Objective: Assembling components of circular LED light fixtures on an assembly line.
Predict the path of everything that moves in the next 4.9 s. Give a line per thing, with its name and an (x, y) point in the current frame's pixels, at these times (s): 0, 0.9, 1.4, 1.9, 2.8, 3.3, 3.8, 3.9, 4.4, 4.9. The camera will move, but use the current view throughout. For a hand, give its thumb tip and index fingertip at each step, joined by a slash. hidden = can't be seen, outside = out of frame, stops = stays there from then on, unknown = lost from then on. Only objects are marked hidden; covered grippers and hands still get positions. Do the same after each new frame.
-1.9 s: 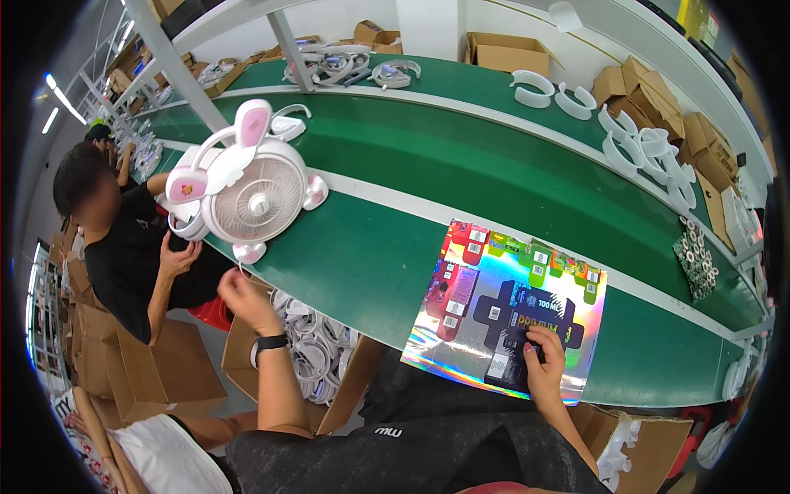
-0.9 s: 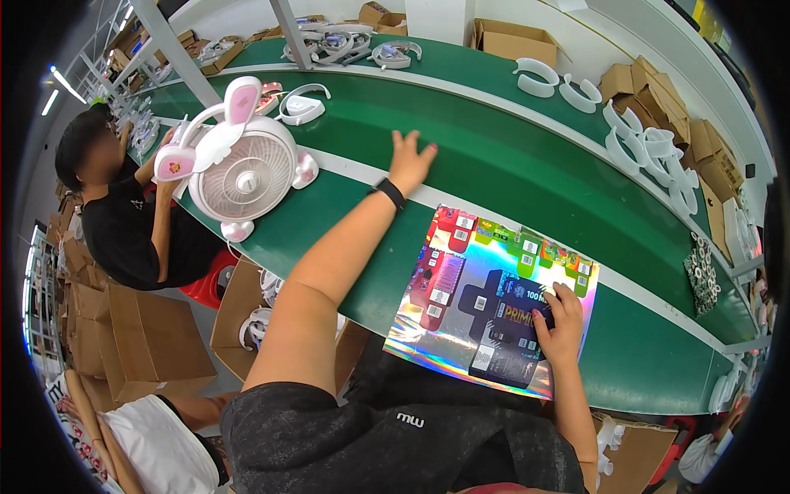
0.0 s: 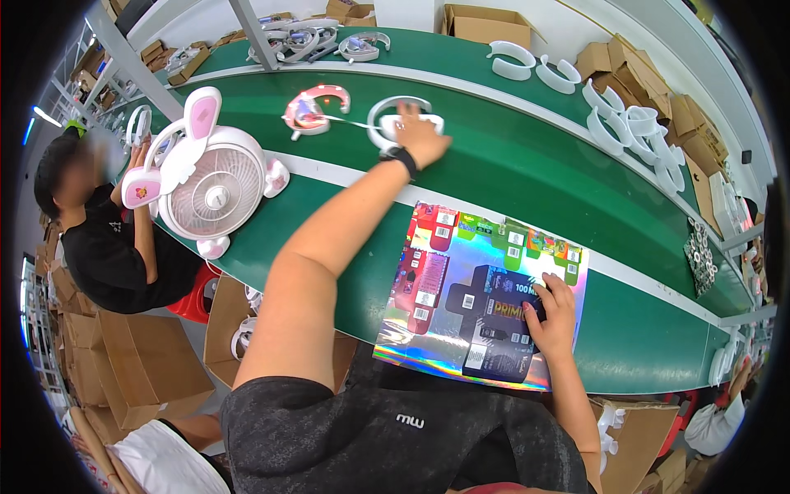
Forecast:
C-shaped lamp housing with red LEDs: (315, 112) (418, 126) (438, 126) (457, 137) (471, 317) stops
white lamp frame with clock display: (405, 126) (512, 156) (530, 161) (561, 188) (556, 302) stops
left hand: (448, 141)/(430, 124) (597, 429)/(611, 417) (428, 166)/(424, 143) (446, 163)/(443, 149) (478, 351)/(484, 339) (481, 338)/(473, 327) (486, 333)/(490, 317) (482, 331)/(488, 316) (465, 328)/(480, 322) (474, 326)/(482, 318)
right hand: (529, 307)/(538, 289) (490, 310)/(469, 320) (532, 195)/(534, 180) (549, 215)/(558, 201) (492, 353)/(498, 335) (484, 339)/(491, 326) (485, 340)/(491, 326) (484, 339)/(492, 325) (486, 336)/(489, 327) (484, 331)/(488, 327)

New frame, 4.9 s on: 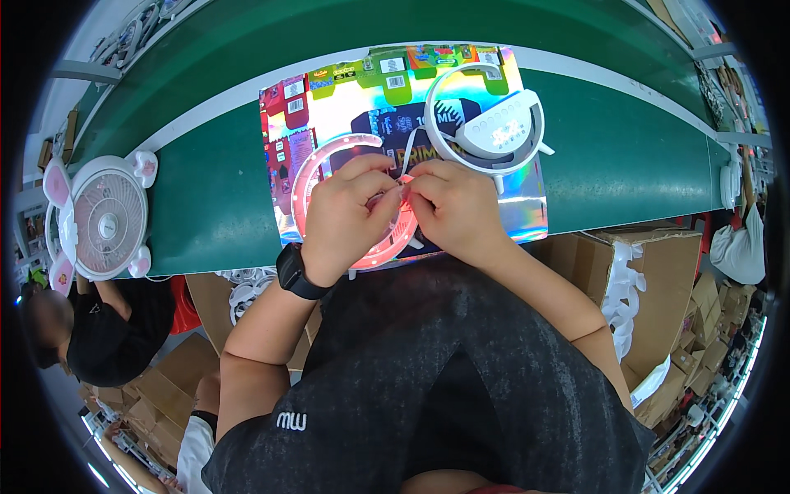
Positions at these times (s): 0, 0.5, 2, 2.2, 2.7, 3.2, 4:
C-shaped lamp housing with red LEDs: (352, 201) (351, 202) (359, 185) (353, 165) (353, 159) (256, 180) (335, 193)
white C-shaped diffuser: outside outside outside outside outside (261, 107) (367, 166)
left hand: (392, 196)/(398, 182) (386, 193)/(396, 169) (397, 167)/(408, 152) (403, 169)/(411, 144) (366, 236)/(340, 186) (399, 194)/(372, 143) (402, 213)/(349, 137)
right hand: (413, 196)/(415, 189) (412, 196)/(413, 189) (506, 89)/(502, 56) outside outside (357, 103)/(337, 70) (432, 203)/(398, 187)

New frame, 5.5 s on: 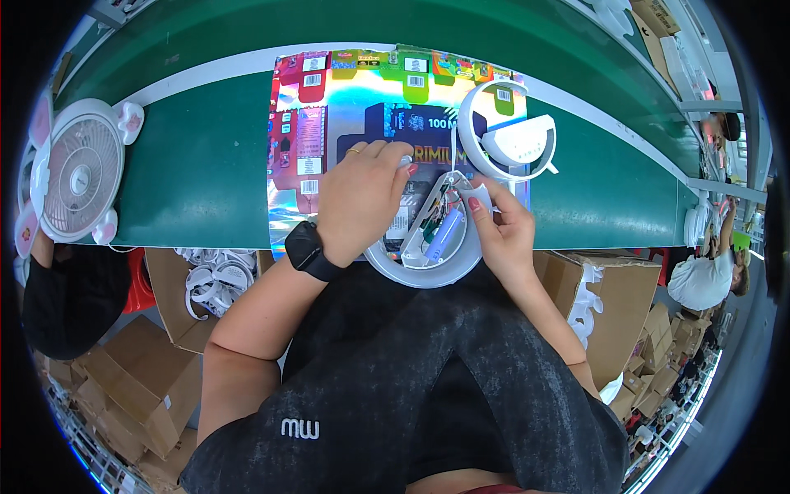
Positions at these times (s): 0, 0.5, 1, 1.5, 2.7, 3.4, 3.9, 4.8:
C-shaped lamp housing with red LEDs: (426, 226) (422, 215) (418, 198) (385, 158) (374, 129) (391, 136) (394, 149) (534, 37)
white lamp frame with clock display: (509, 132) (509, 132) (509, 132) (515, 129) (388, 134) (409, 141) (410, 152) (541, 37)
white C-shaped diffuser: (425, 230) (422, 218) (421, 202) (386, 157) (370, 129) (389, 135) (392, 147) (533, 34)
left hand: (407, 167)/(406, 150) (420, 172)/(416, 129) (429, 190)/(422, 128) (346, 159)/(327, 146) (344, 149)/(323, 108) (356, 163)/(334, 102) (364, 153)/(339, 109) (424, 194)/(417, 153)
right hand: (471, 202)/(472, 179) (471, 198)/(485, 170) (442, 227)/(479, 165) (499, 177)/(517, 165) (438, 203)/(471, 127) (458, 157)/(458, 114) (436, 185)/(465, 121) (566, 32)/(595, 59)

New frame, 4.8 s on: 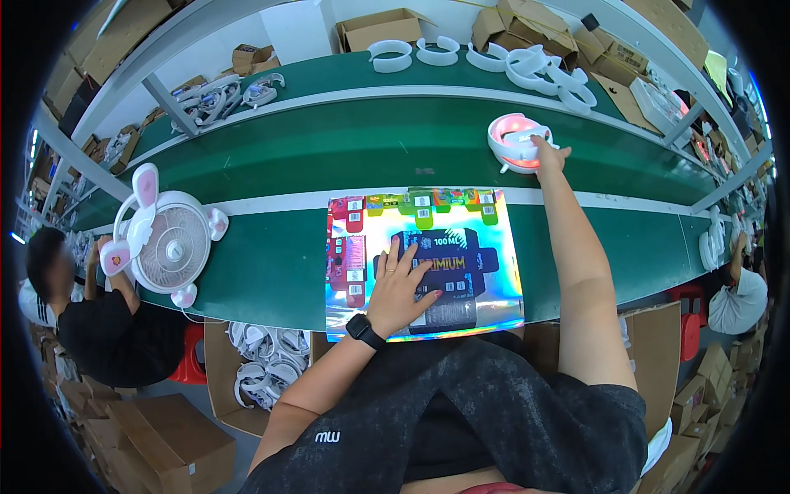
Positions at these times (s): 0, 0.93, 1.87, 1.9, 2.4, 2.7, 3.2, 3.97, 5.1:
C-shaped lamp housing with red LEDs: (517, 144) (575, 145) stops
white lamp frame with clock display: (522, 142) (580, 142) stops
white C-shaped diffuser: (516, 142) (572, 142) stops
white C-shaped diffuser: hidden hidden hidden hidden hidden hidden hidden (590, 360) (566, 248)
white C-shaped diffuser: hidden hidden hidden hidden hidden (589, 349) (583, 348) (596, 394) (638, 277)
left hand: (436, 293)/(427, 264) (446, 252)/(425, 249) (451, 262)/(442, 237) (447, 262)/(437, 236) (480, 264)/(481, 237) (590, 349)/(609, 332) (584, 366)/(590, 354) (617, 349)/(620, 329) (571, 217)/(572, 201)
right hand: (529, 134)/(563, 144) (461, 230)/(470, 198) (483, 226)/(489, 203) (482, 228)/(488, 205) (642, 319)/(654, 316) (591, 359)/(600, 359) (590, 355)/(599, 356) (635, 378)/(634, 365) (652, 301)/(647, 300)

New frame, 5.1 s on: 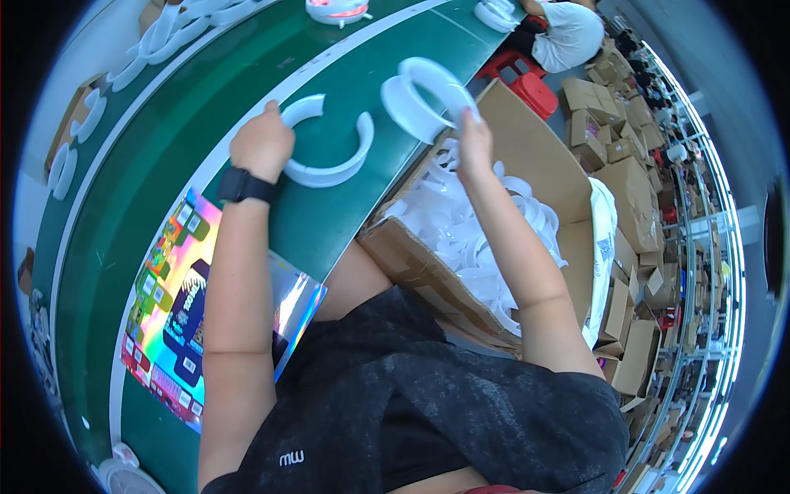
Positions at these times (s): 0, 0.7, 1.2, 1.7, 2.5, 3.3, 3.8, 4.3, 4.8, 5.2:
white C-shaped diffuser: (325, 143) (321, 147) (314, 151) (353, 119) (470, 63) stops
white C-shaped diffuser: (427, 99) (408, 118) (361, 77) (412, 33) stops
white C-shaped diffuser: hidden hidden hidden hidden (482, 195) (470, 190) (380, 77) (414, 64) stops
white C-shaped diffuser: hidden hidden hidden hidden hidden hidden (514, 192) (477, 141) (363, 119) (347, 93)
white C-shaped diffuser: hidden hidden hidden hidden hidden hidden hidden hidden (472, 207) (499, 108)
left hand: (280, 126)/(272, 109) (279, 134)/(286, 117) (268, 144)/(274, 130) (318, 125)/(303, 105) (434, 251)/(431, 228) (441, 162)/(426, 140) (357, 74)/(337, 92) (436, 133)/(419, 98) (315, 109)/(303, 125) (305, 87)/(301, 98)
right hand: (462, 112)/(457, 113) (360, 116)/(375, 95) (355, 94)/(355, 91) (329, 143)/(327, 126) (488, 200)/(495, 195) (501, 176)/(496, 162) (490, 210)/(495, 185) (498, 164)/(487, 157) (467, 211)/(469, 210) (480, 117)/(476, 110)

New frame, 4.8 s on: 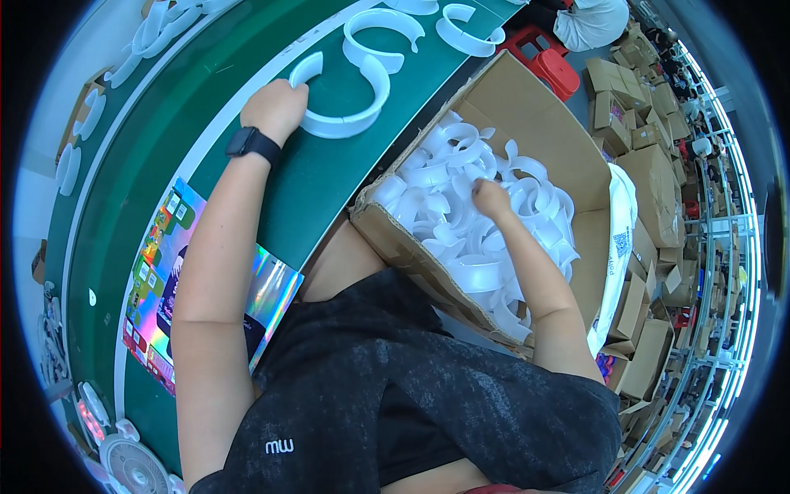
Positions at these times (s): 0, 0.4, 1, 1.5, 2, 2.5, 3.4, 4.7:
white C-shaped diffuser: (339, 98) (324, 71) (320, 51) stops
white C-shaped diffuser: (475, 189) (477, 75) (425, 53) stops
white C-shaped diffuser: hidden hidden hidden hidden (478, 211) (373, 107) (275, 110) (275, 110)
nested pair of white C-shaped diffusers: hidden hidden hidden hidden hidden hidden (472, 165) (419, 148)
left hand: (299, 89)/(289, 106) (290, 67)/(289, 78) (313, 62)/(301, 59) (334, 85)/(317, 69) (406, 146)/(397, 117) (336, 87)/(338, 77) (431, 164)/(416, 100) (381, 145)/(363, 108)
right hand: (475, 192)/(477, 190) (476, 89)/(472, 81) (452, 89)/(461, 73) (416, 186)/(417, 190) (490, 188)/(484, 177) (459, 204)/(454, 182) (548, 132)/(518, 138) (491, 154)/(468, 135)

